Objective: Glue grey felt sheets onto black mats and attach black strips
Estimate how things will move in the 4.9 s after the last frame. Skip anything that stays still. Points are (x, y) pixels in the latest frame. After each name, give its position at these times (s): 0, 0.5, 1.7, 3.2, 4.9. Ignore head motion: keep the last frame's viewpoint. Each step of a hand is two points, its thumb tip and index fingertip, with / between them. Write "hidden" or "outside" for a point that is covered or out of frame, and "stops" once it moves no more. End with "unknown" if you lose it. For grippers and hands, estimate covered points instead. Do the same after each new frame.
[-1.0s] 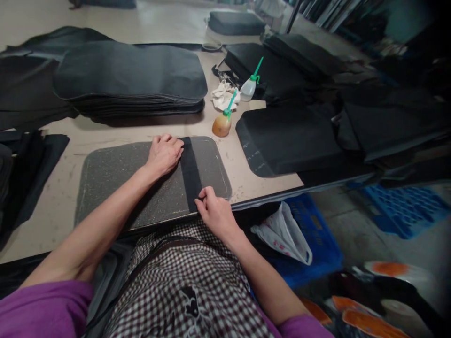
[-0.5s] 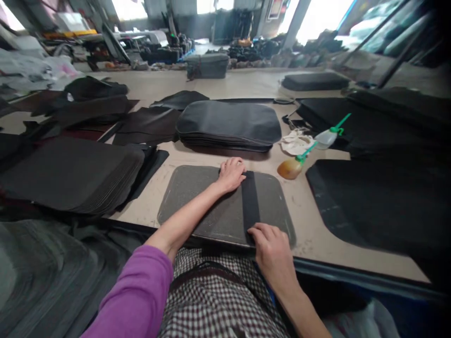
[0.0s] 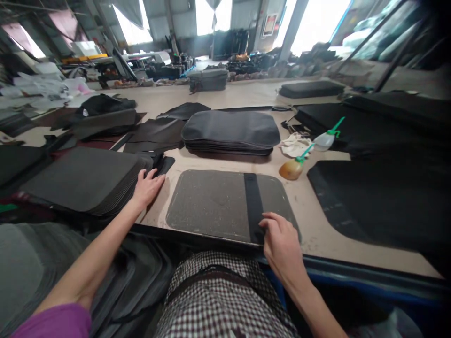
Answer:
black fabric strip: (163, 168) (155, 177) (208, 214) (195, 194) (252, 222)
left hand: (160, 183)/(170, 178) (142, 171)/(143, 166) (199, 188)/(197, 192) (207, 181)/(207, 175) (209, 171)/(207, 163)
right hand: (271, 233)/(261, 227) (249, 228)/(240, 223) (200, 219)/(204, 202) (193, 217)/(200, 211) (356, 230)/(362, 212)

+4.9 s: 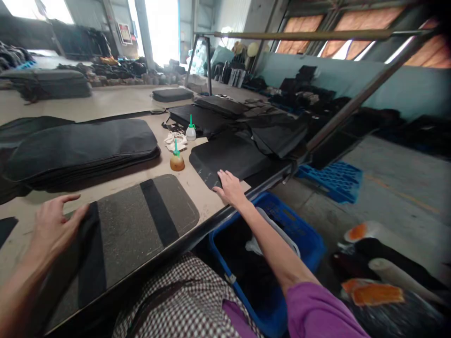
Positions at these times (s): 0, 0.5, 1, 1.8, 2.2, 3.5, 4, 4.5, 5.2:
black printed lining sheet: (227, 158) (228, 159) (231, 161) (223, 180) (209, 195) (110, 238) (120, 234) (119, 234) (133, 228)
left hand: (84, 206)/(80, 197) (126, 207)/(125, 198) (158, 207)/(158, 199) (195, 188)/(193, 189) (189, 198)/(185, 192) unknown
right hand: (219, 186)/(217, 174) (226, 186)/(219, 182) (229, 175)/(228, 182) (198, 209)/(185, 204) (249, 176)/(250, 174) (182, 199)/(189, 200) (186, 202)/(193, 204) stops

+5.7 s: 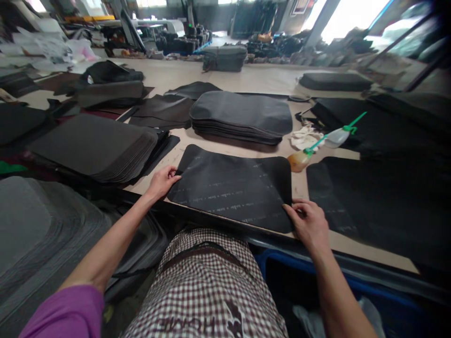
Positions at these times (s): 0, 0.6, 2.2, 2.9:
left hand: (180, 177)/(177, 172) (180, 176)/(178, 165) (207, 177)/(202, 158) (195, 159)/(192, 150)
right hand: (287, 205)/(292, 212) (290, 206)/(291, 191) (256, 195)/(273, 178) (272, 177)/(279, 166)

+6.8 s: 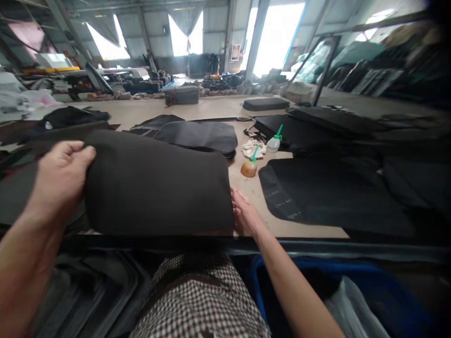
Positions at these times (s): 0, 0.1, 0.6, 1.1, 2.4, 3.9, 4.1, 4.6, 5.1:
black mat: (159, 186) (174, 193) (192, 202) (183, 206) stops
amber glue bottle with green nozzle: (249, 169) (249, 169) (249, 169) (248, 164) (149, 202) (250, 177) (260, 186) (281, 228) (204, 223)
left hand: (96, 153)/(89, 149) (120, 167)/(116, 164) (173, 203)/(175, 186) (187, 212)/(191, 195) (190, 215)/(189, 199) (193, 217)/(194, 202) (193, 217)/(194, 202) (191, 216)/(194, 202) (155, 194)/(166, 187)
right hand: (232, 191)/(225, 189) (235, 194)/(233, 189) (244, 190)/(252, 180) (241, 166)/(249, 161) (150, 209)/(145, 194) (246, 183)/(249, 169) (257, 192)/(258, 177) (277, 233)/(281, 214) (201, 229)/(206, 212)

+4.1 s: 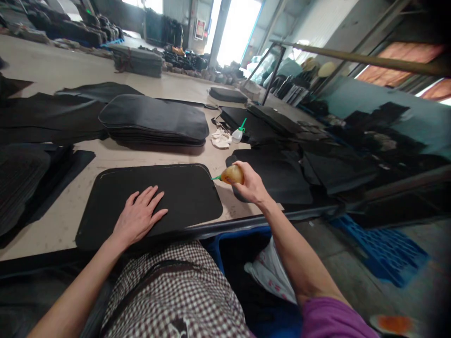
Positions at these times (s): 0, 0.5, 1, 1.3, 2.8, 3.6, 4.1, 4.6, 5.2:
amber glue bottle with green nozzle: (232, 175) (247, 209) (185, 214) (140, 219) hidden (216, 162) stops
left hand: (165, 211)/(165, 194) (164, 211)/(165, 194) (114, 191)/(129, 179) outside/(27, 194) unknown
right hand: (230, 181)/(231, 166) (248, 216)/(250, 200) (179, 224)/(183, 205) (121, 233)/(126, 211) unknown

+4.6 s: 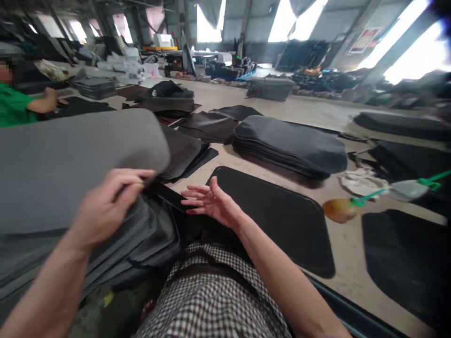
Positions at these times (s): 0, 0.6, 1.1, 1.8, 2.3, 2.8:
grey felt sheet: hidden (152, 203) (161, 204) (250, 207) (258, 201) (254, 206)
right hand: (210, 178)/(189, 191) (207, 202)/(208, 200) (220, 205)/(216, 201) (324, 248)/(324, 237) (339, 248)/(344, 242) (339, 251)/(345, 243)

